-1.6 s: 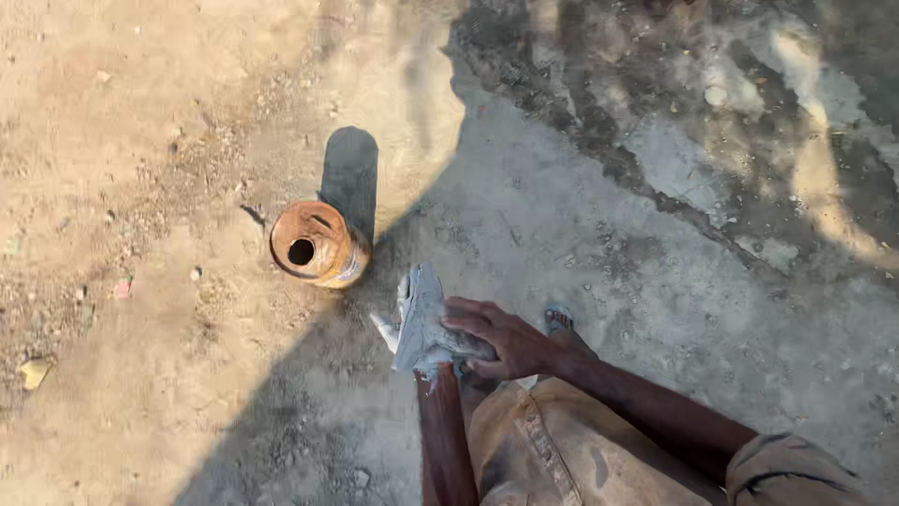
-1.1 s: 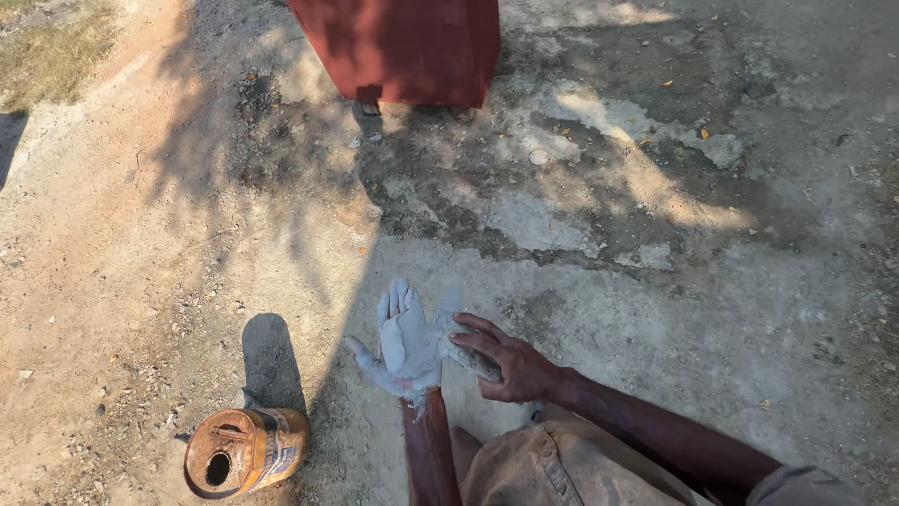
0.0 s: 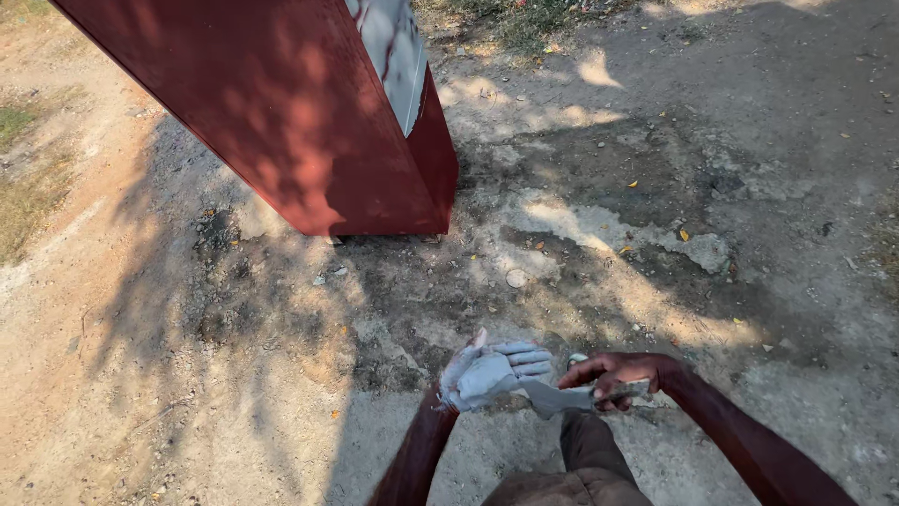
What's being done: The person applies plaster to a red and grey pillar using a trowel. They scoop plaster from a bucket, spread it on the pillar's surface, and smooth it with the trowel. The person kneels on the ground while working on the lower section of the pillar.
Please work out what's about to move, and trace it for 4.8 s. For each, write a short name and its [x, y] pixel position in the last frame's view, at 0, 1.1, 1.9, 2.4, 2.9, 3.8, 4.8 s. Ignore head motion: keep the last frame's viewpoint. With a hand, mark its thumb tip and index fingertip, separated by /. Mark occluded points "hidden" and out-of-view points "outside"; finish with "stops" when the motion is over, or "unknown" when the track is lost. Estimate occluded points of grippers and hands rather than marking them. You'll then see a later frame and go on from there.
wide grey plaster-covered putty knife: [573, 398] [550, 166] [440, 117] [435, 113] [446, 135] [420, 180] [482, 176]
left hand: [473, 325]/[535, 337] [440, 214]/[464, 209] [460, 215]/[481, 219] [472, 234]/[493, 238] [476, 257]/[496, 259] [474, 333]/[495, 330] [448, 192]/[461, 200]
right hand: [593, 394]/[562, 382] [566, 165]/[548, 166] [441, 121]/[441, 117] [426, 108]/[427, 113] [431, 117]/[436, 127] [413, 187]/[423, 176] [491, 169]/[479, 174]

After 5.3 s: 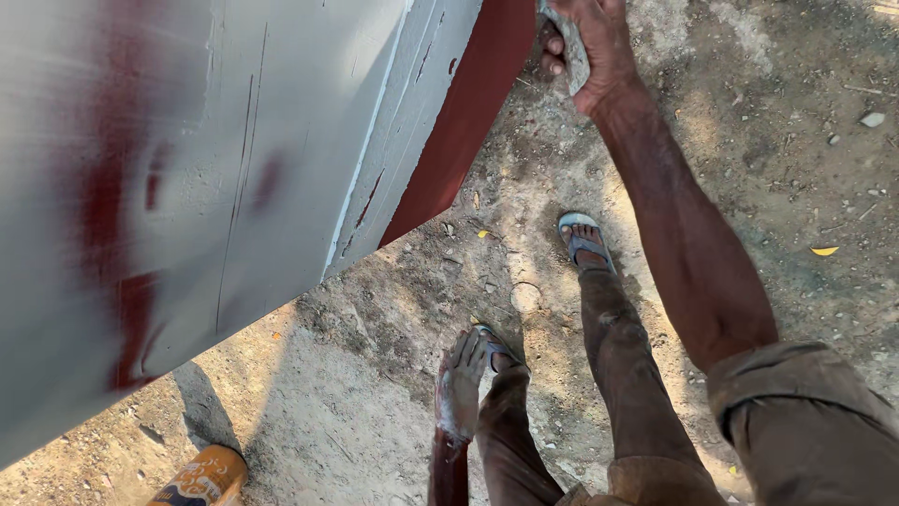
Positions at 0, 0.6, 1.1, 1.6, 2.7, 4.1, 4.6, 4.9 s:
wide grey plaster-covered putty knife: [566, 31] [487, 146] [390, 243] [421, 353] [573, 256] [543, 77] [449, 178] [412, 233]
left hand: [444, 353]/[464, 317] [440, 396]/[462, 371] [402, 447]/[423, 417] [356, 305]/[416, 268] [472, 212]/[529, 202] [467, 351]/[485, 331] [432, 391]/[444, 368] [414, 414]/[427, 391]
right hand: outside [463, 111]/[473, 77] [377, 280]/[404, 232] [443, 386]/[419, 346] [598, 276]/[573, 244] [518, 47]/[517, 46] [436, 201]/[461, 156] [394, 258]/[423, 217]

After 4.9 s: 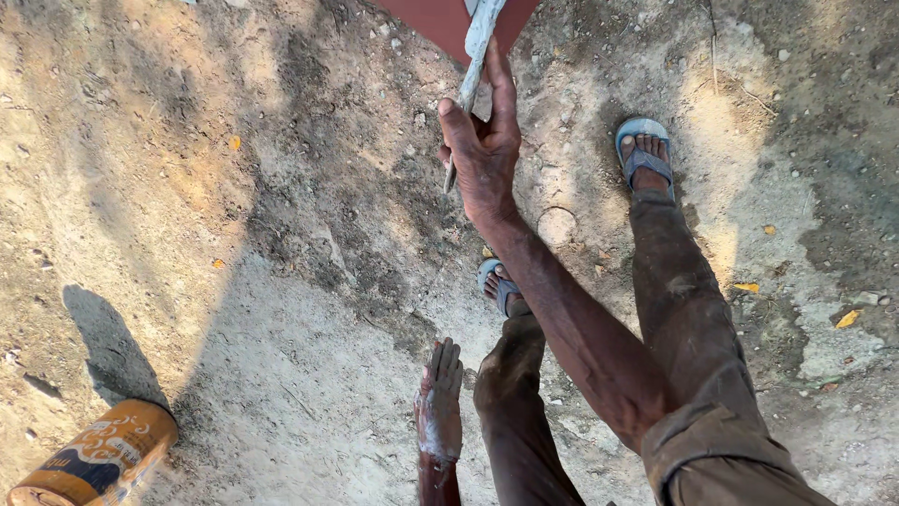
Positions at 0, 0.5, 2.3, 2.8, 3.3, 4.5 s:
wide grey plaster-covered putty knife: [475, 67] [478, 234] outside outside [662, 182] hidden
left hand: [424, 363]/[439, 334] [390, 172]/[464, 141] [541, 279]/[550, 251] [470, 149]/[491, 126] [493, 87]/[579, 15] [622, 27]/outside
right hand: [441, 108]/[493, 47] [507, 288]/[494, 216] outside [591, 83]/outside [701, 252]/[682, 173] unknown

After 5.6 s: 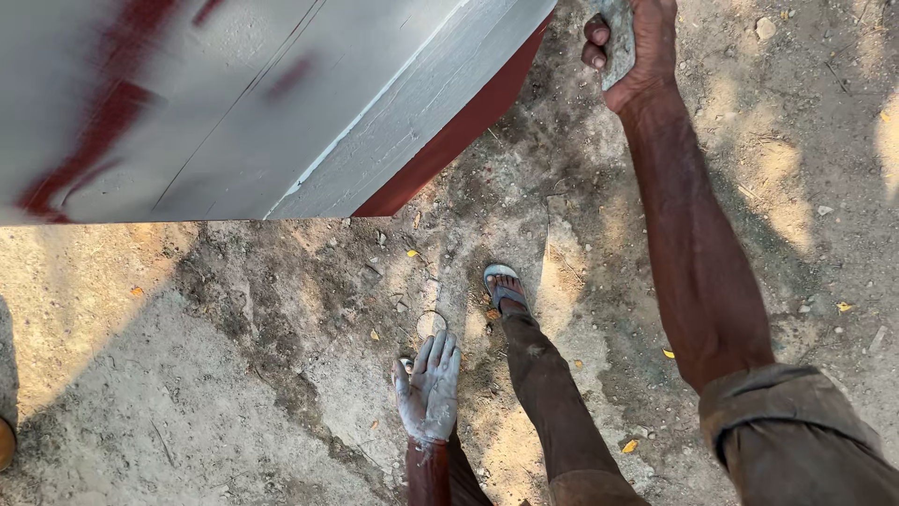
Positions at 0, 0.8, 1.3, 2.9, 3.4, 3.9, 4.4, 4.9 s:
wide grey plaster-covered putty knife: [615, 28] [529, 90] [329, 244] [587, 118] [522, 144] [462, 169] [395, 441] [510, 350]
left hand: [389, 354]/[432, 326] [350, 376]/[392, 347] [290, 371]/[330, 338] [295, 373]/[359, 316] [322, 424]/[372, 380] [305, 433]/[352, 387] [262, 424]/[319, 381] [338, 364]/[412, 313]
right hand: outside [524, 73]/[537, 33] [344, 282]/[345, 231] [608, 126]/[590, 84] unknown

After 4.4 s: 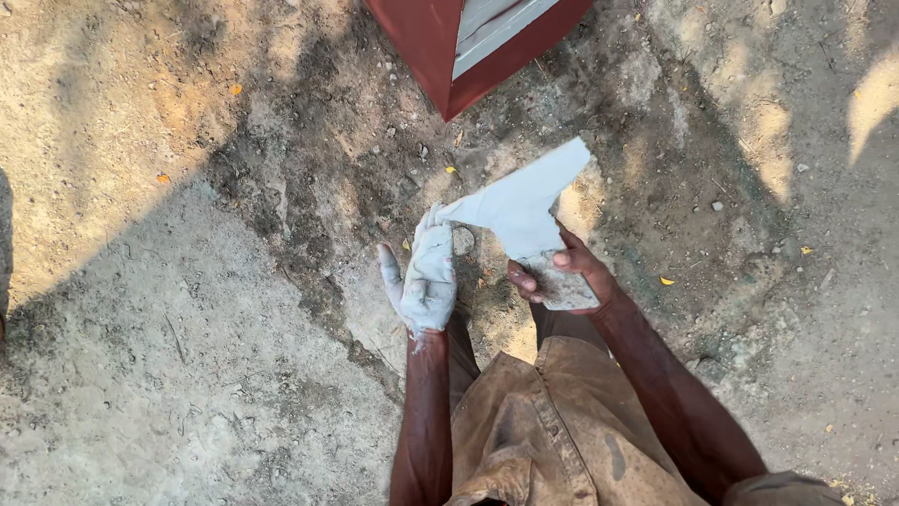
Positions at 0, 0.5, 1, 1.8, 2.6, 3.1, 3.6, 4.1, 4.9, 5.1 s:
wide grey plaster-covered putty knife: [528, 225] [581, 211] [615, 252] [532, 157] [505, 140] [571, 115] outside outside outside outside
left hand: [370, 246]/[429, 209] [459, 183]/[515, 157] [531, 191]/[579, 179] [423, 139]/[459, 120] [433, 113]/[475, 91] [421, 118]/[454, 110] [400, 156]/[428, 149] unknown
right hand: [550, 263]/[506, 234] [592, 240]/[576, 203] [658, 242]/[600, 243] [541, 182]/[522, 162] [509, 165]/[506, 125] [589, 129]/[571, 124] [628, 8]/outside outside outside [552, 6]/outside

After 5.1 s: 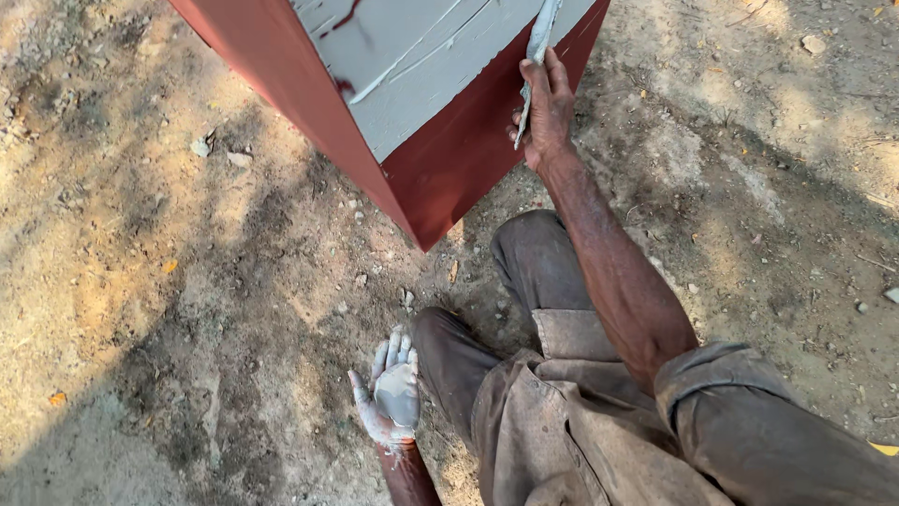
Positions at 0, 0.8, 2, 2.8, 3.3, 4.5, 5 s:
wide grey plaster-covered putty knife: [538, 42] [391, 173] [487, 245] [595, 53] [590, 43] [436, 190] [391, 237]
left hand: [347, 373]/[386, 339] [302, 455]/[337, 403] [407, 223]/[454, 204] [357, 366]/[362, 348] [355, 408]/[368, 392] [368, 485]/[383, 455] [337, 379]/[344, 349]
right hand: [526, 68]/[546, 52] [362, 179]/[420, 148] [512, 262]/[483, 234] [598, 74]/[600, 47] [588, 54]/[603, 28] [419, 209]/[444, 183] [373, 270]/[396, 220]

